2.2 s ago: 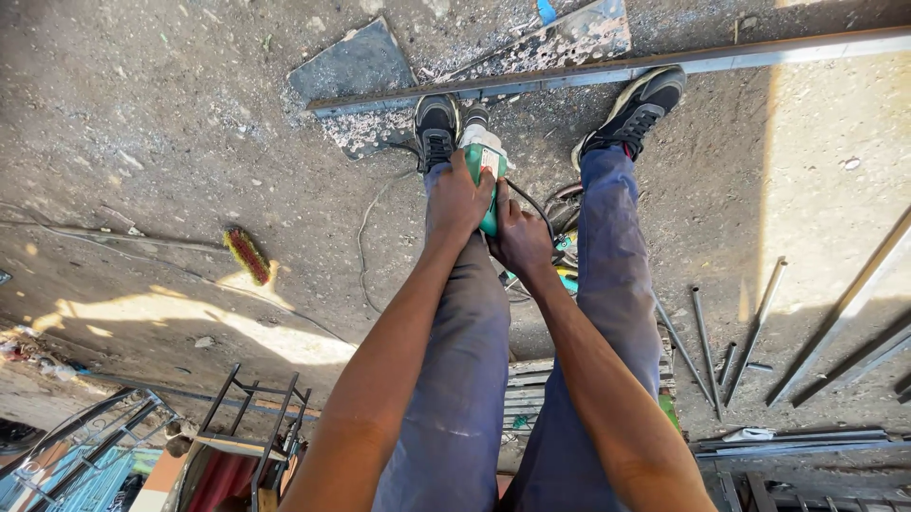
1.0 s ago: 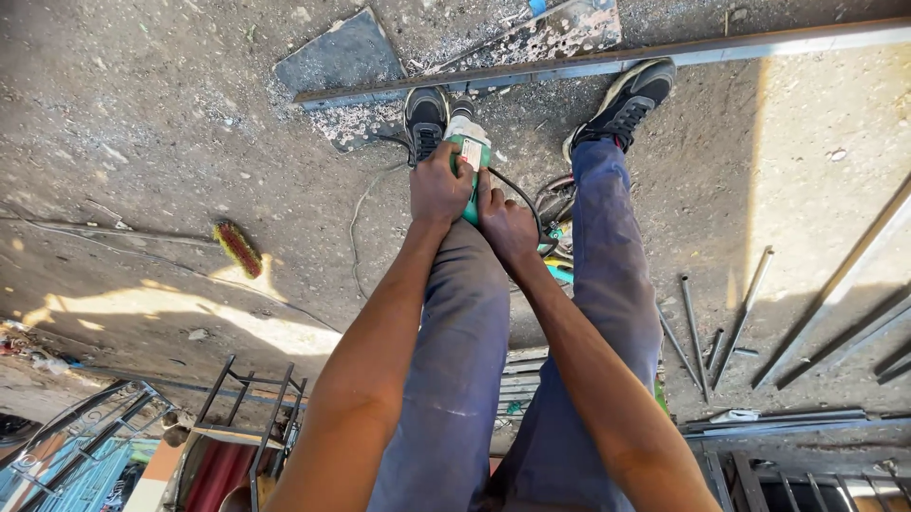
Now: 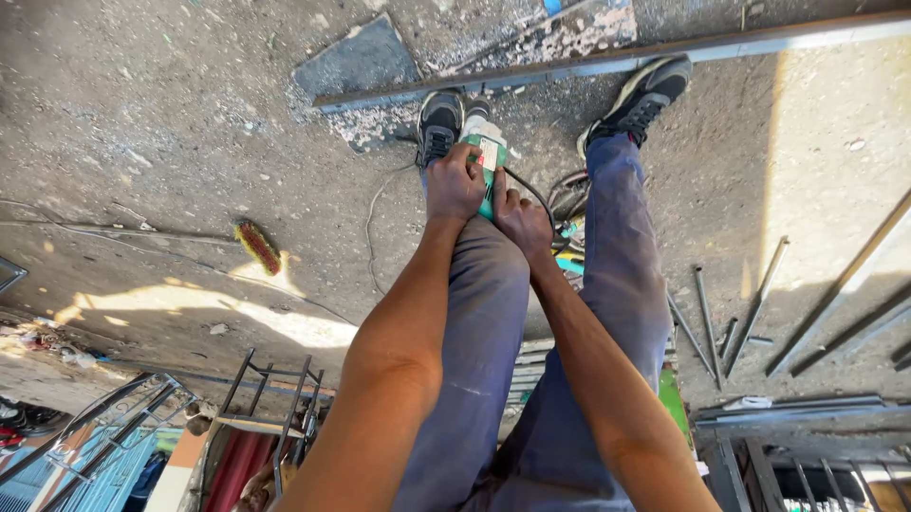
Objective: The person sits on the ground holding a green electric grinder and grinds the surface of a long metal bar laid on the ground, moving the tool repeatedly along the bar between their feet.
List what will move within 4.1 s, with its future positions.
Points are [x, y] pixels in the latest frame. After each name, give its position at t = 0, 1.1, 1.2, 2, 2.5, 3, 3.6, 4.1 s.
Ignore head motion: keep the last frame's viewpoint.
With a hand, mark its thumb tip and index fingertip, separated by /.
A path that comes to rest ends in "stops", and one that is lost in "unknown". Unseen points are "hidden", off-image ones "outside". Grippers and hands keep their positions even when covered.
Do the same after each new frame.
right hand: [508, 205]/[502, 165] [511, 206]/[500, 166] [509, 206]/[501, 165] [513, 202]/[499, 162] [510, 206]/[502, 163] [512, 202]/[506, 160] [505, 199]/[500, 158] [508, 186]/[501, 158]

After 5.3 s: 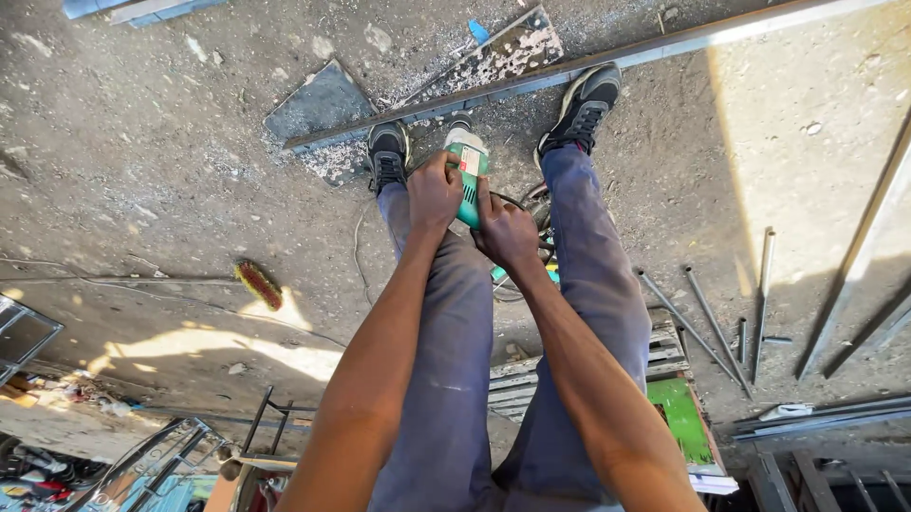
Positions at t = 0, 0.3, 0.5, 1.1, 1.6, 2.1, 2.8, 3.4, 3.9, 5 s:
left hand: [446, 169]/[457, 159] [447, 174]/[458, 162] [450, 175]/[460, 163] [454, 180]/[464, 167] [452, 181]/[464, 168] [452, 179]/[464, 167] [453, 186]/[459, 175] [466, 169]/[471, 167] [467, 169]/[473, 164] [467, 174]/[469, 176]
right hand: [479, 226]/[481, 176] [483, 225]/[484, 175] [485, 225]/[485, 175] [485, 227]/[489, 178] [486, 227]/[490, 179] [487, 225]/[489, 177] [495, 214]/[485, 183] [507, 202]/[489, 175] [501, 209]/[491, 174] [490, 208]/[479, 181]

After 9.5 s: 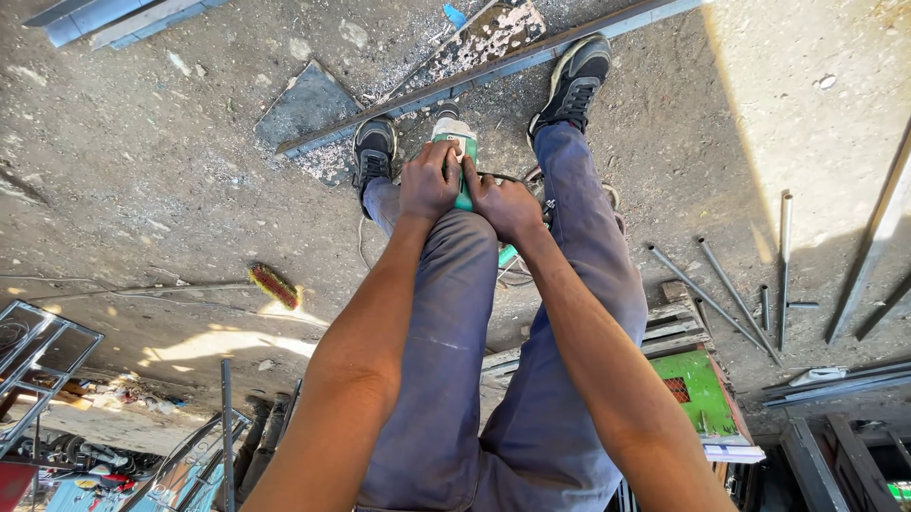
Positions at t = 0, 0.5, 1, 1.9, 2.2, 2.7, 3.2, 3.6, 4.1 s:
green electric drill-like power tool: [454, 156] [454, 156] [454, 157] [453, 157] [452, 159] [479, 182] [486, 173] [504, 164] [501, 162]
left hand: [451, 152]/[456, 154] [453, 148]/[457, 152] [451, 151]/[456, 154] [448, 150]/[453, 152] [448, 151]/[450, 153] [485, 162]/[449, 161] [510, 170]/[479, 162] [522, 164]/[506, 159] [508, 150]/[486, 151]
right hand: [486, 196]/[466, 158] [487, 195]/[466, 155] [486, 196]/[465, 156] [488, 194]/[464, 159] [480, 200]/[466, 170] [498, 245]/[498, 182] [504, 237]/[507, 169] [525, 221]/[526, 164] [526, 216]/[522, 163]

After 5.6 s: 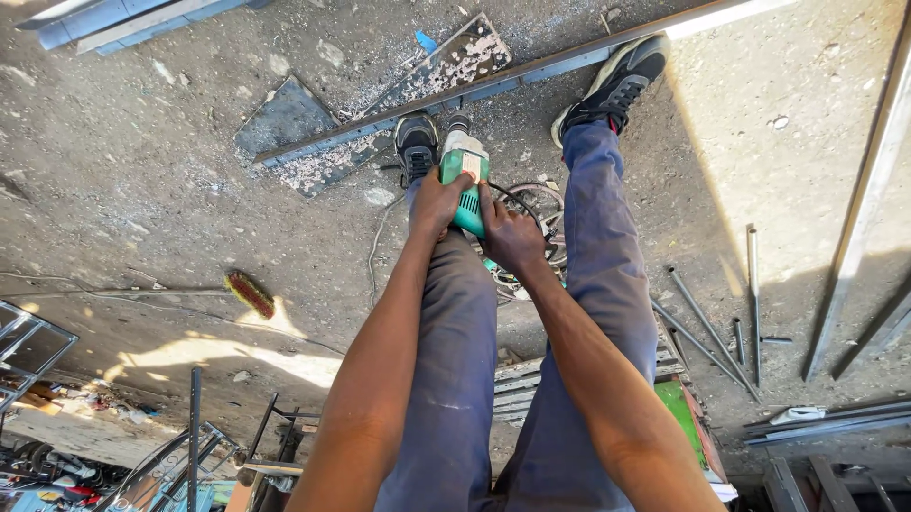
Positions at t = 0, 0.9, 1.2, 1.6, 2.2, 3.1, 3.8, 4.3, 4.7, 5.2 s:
left hand: [474, 178]/[454, 174] [469, 185]/[478, 178] [463, 181]/[474, 178] [466, 179]/[477, 176] [463, 177]/[475, 174] [458, 170]/[470, 169] stops
right hand: [483, 231]/[483, 182] [505, 212]/[487, 179] [502, 212]/[485, 178] [507, 211]/[485, 177] stops

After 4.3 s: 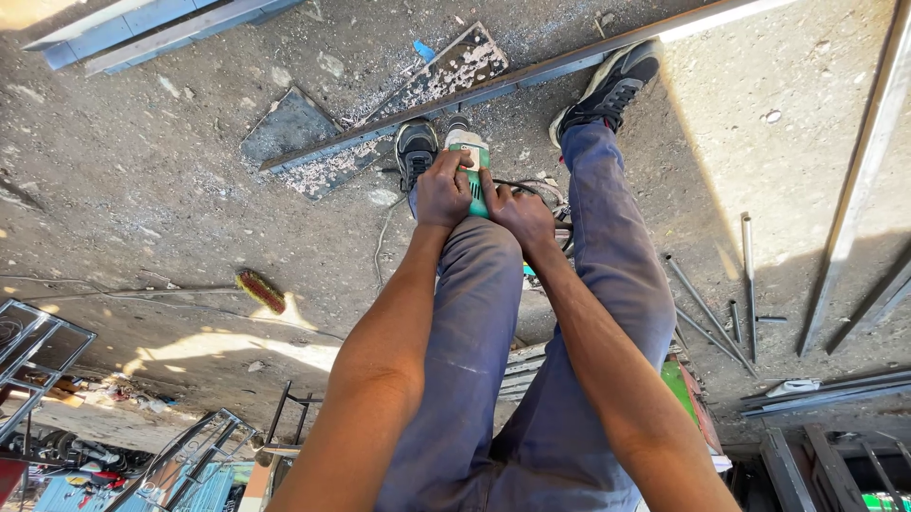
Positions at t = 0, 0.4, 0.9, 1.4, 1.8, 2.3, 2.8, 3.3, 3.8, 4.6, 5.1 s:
green electric drill-like power tool: [467, 166] [467, 168] [467, 167] [467, 167] [467, 168] [465, 167] [460, 172] [498, 186] [508, 174] stops
left hand: [456, 169]/[469, 167] [455, 169]/[468, 167] [457, 169]/[470, 167] [457, 170]/[469, 167] [455, 169]/[469, 166] [455, 168]/[467, 163] [441, 173]/[447, 174] [510, 171]/[499, 167] [518, 148]/[507, 150] [513, 150]/[499, 147] [497, 151]/[477, 143]
right hand: [505, 203]/[485, 167] [506, 203]/[486, 168] [508, 204]/[485, 168] [506, 204]/[485, 169] [507, 203]/[485, 168] [505, 193]/[481, 165] [486, 212]/[467, 169] [519, 245]/[527, 189] [529, 226]/[536, 172] [519, 228]/[529, 175] [516, 225]/[525, 174]

